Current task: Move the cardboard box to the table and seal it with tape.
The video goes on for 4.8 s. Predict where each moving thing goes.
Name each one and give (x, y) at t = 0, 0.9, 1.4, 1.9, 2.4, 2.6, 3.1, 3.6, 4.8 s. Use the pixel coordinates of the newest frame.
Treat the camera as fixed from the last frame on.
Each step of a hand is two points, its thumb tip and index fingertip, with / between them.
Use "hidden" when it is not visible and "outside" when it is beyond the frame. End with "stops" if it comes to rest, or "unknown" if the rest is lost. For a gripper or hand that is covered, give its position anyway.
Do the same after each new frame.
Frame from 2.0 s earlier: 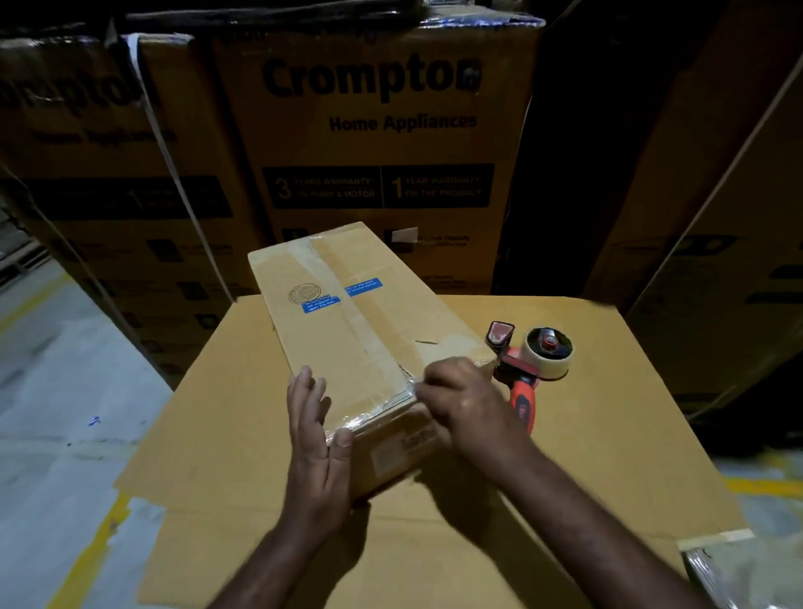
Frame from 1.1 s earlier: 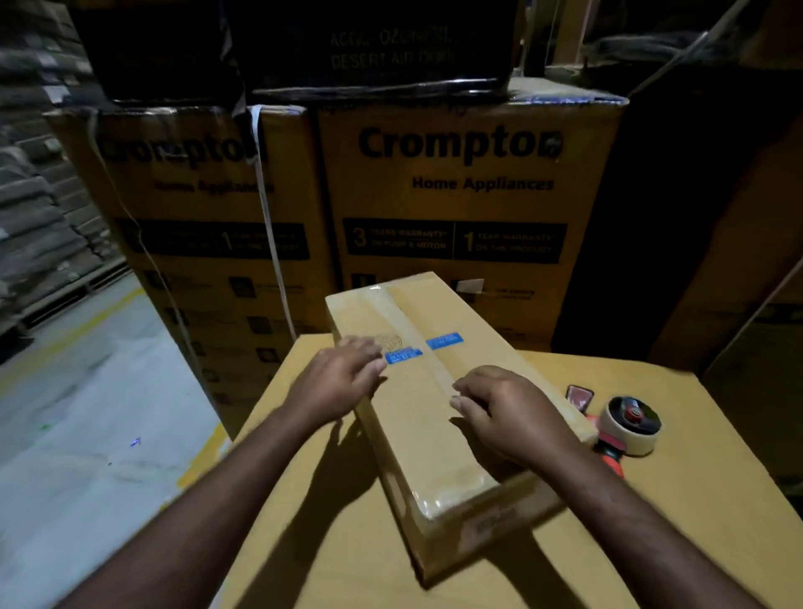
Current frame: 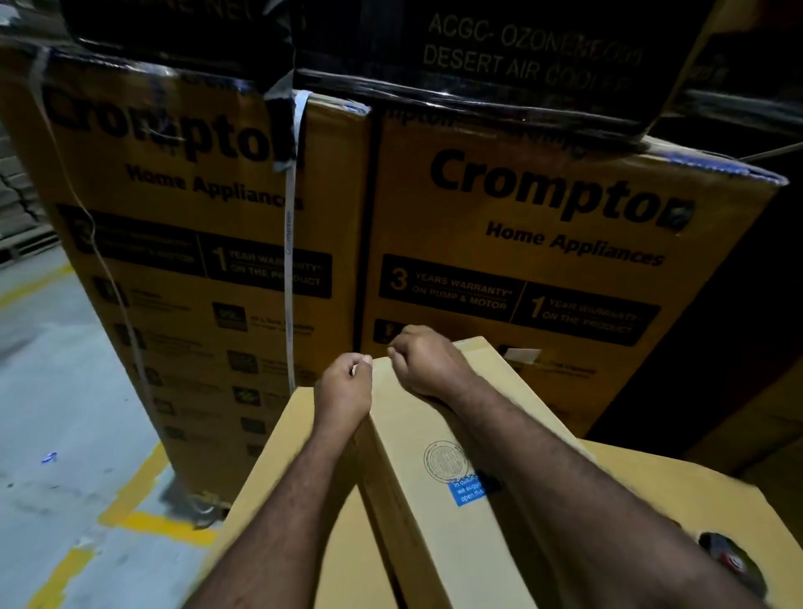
small cardboard box with blue label: (470, 490) (476, 482) (512, 529) outside outside outside outside outside outside
left hand: (362, 355)/(368, 361) (357, 352)/(364, 364) (465, 536)/(419, 496) outside outside outside outside outside outside
right hand: (393, 349)/(395, 352) (489, 364)/(490, 359) (631, 538)/(619, 533) outside/(707, 539) unknown

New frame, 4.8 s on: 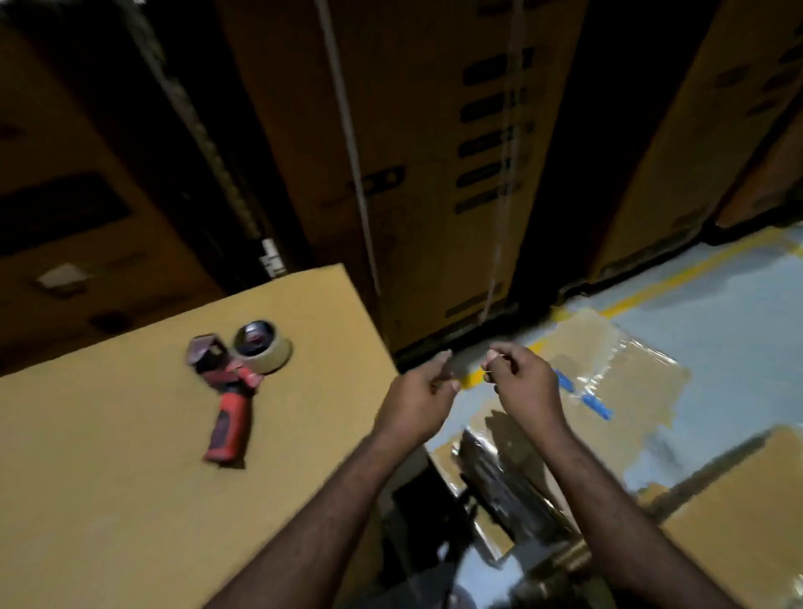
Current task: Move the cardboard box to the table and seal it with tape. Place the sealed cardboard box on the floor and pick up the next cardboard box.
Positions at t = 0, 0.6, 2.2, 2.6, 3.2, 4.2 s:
left hand: (455, 382)/(449, 350) outside unknown
right hand: (492, 355)/(487, 351) outside unknown

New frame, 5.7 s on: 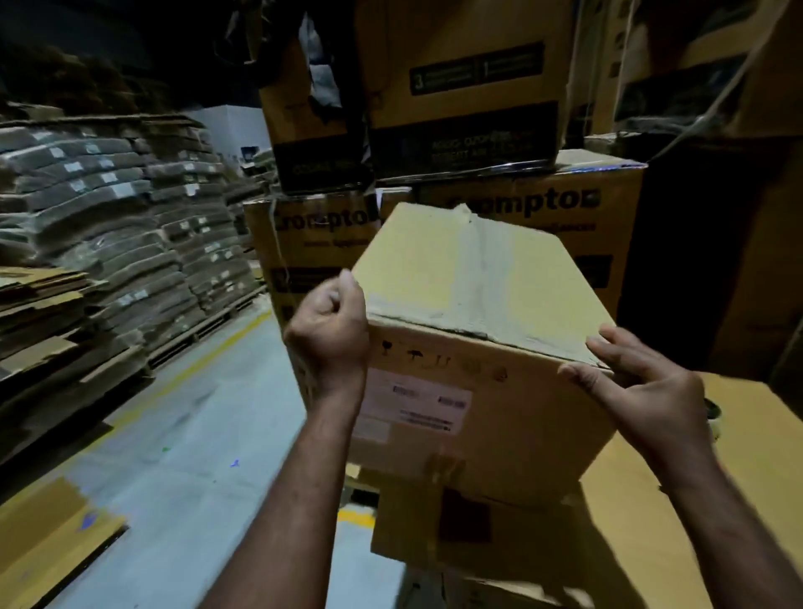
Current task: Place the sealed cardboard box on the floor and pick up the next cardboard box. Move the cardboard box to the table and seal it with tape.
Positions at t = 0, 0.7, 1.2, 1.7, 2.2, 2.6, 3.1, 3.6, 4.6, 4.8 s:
larger cardboard box with torn seam and white label: (477, 352) (507, 387) (532, 395) stops
red-handled tape dispenser: (711, 417) (711, 417) (711, 417) (677, 410) (632, 235) (552, 268) (548, 239) (525, 249) (513, 271) (510, 271)
left hand: (341, 272)/(343, 321) (530, 402)/(527, 350) (534, 407)/(528, 349) (544, 400)/(536, 340) (615, 382)/(583, 356) (484, 237)/(514, 265) (501, 246)/(505, 251) (488, 261)/(486, 261) (485, 277)/(480, 281) (483, 277)/(483, 284)
right hand: (570, 378)/(588, 342) (600, 353)/(603, 358) unknown

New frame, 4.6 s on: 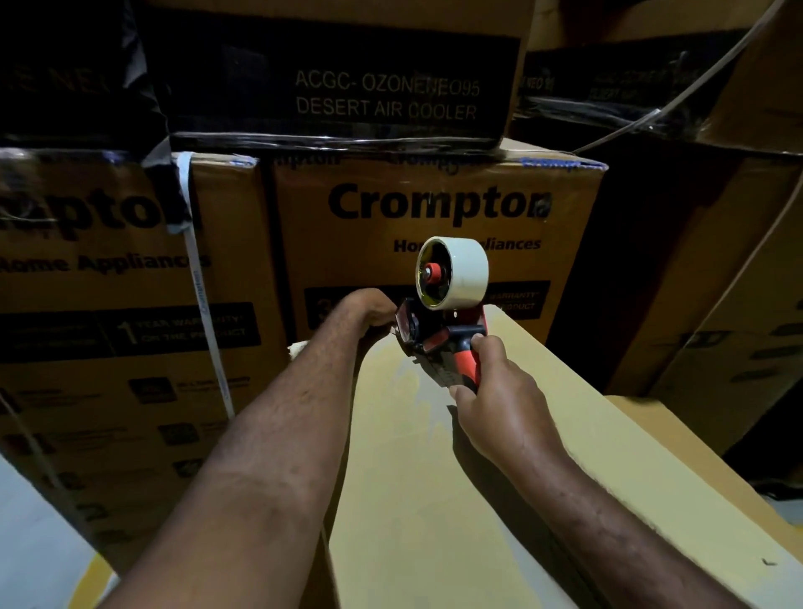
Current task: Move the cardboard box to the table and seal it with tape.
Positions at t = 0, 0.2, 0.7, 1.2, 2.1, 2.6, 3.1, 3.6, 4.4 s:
red-handled tape dispenser: (445, 314) (448, 317) (459, 345) hidden hidden hidden hidden hidden hidden
left hand: (396, 318)/(391, 326) (392, 317)/(392, 327) (400, 320)/(393, 335) (420, 330)/(422, 334) (472, 383)/(468, 353) (485, 430)/(484, 400) (545, 554)/(538, 497) outside outside
right hand: (452, 377)/(473, 339) (450, 377)/(470, 335) (459, 377)/(464, 327) (517, 452)/(527, 389) outside/(663, 524) outside/(688, 558) outside outside outside

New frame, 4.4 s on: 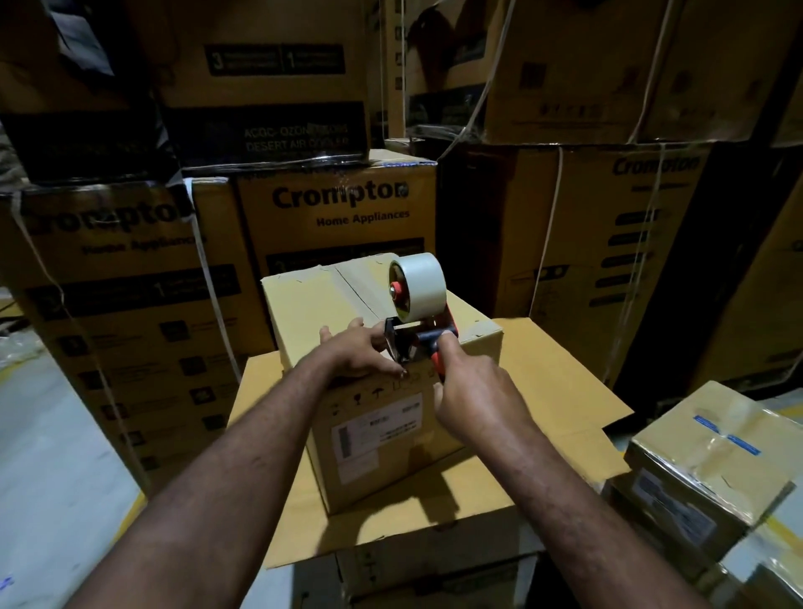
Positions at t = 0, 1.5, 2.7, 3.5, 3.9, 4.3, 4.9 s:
larger cardboard box with torn seam and white label: (376, 370) (376, 370) (376, 370) (383, 374) (391, 366) (389, 368) (399, 357)
red-handled tape dispenser: (420, 316) (455, 373) (434, 387) (514, 334) (478, 317) (435, 272) (462, 249)
left hand: (401, 371)/(395, 333) (419, 341)/(417, 352) (410, 369)/(414, 342) (422, 379)/(414, 349) (336, 368)/(352, 334) (371, 329)/(365, 342) (414, 308)/(422, 297)
right hand: (446, 376)/(442, 341) (460, 446)/(488, 394) (437, 443)/(447, 407) (513, 393)/(541, 352) (484, 375)/(507, 329) (436, 321)/(452, 290) (447, 273)/(465, 264)

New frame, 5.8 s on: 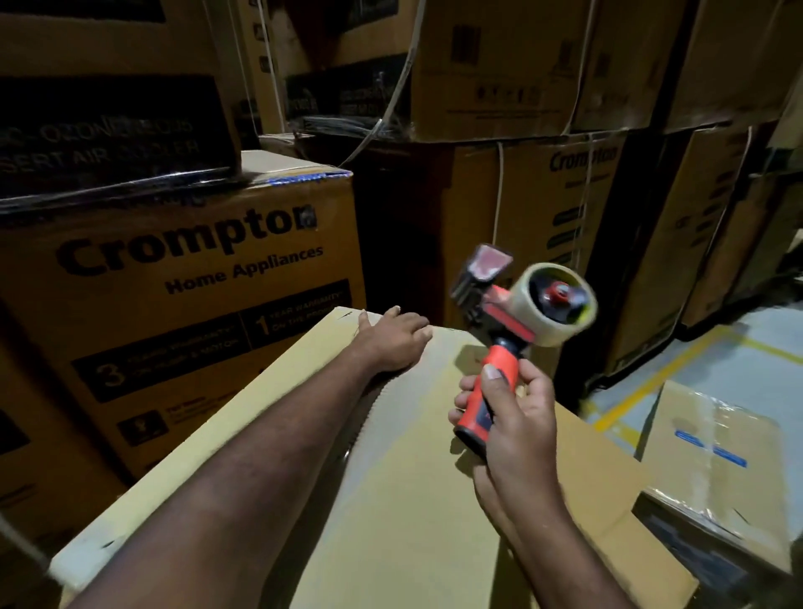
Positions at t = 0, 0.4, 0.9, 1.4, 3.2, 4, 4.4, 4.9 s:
red-handled tape dispenser: (517, 329) (543, 335) (506, 327) (413, 346) hidden outside outside outside
left hand: (429, 327)/(425, 322) (428, 371)/(412, 342) outside/(295, 508) outside/(84, 605) unknown
right hand: (486, 366)/(507, 352) (507, 364)/(527, 357) (476, 361)/(500, 347) (400, 417)/(423, 368) unknown

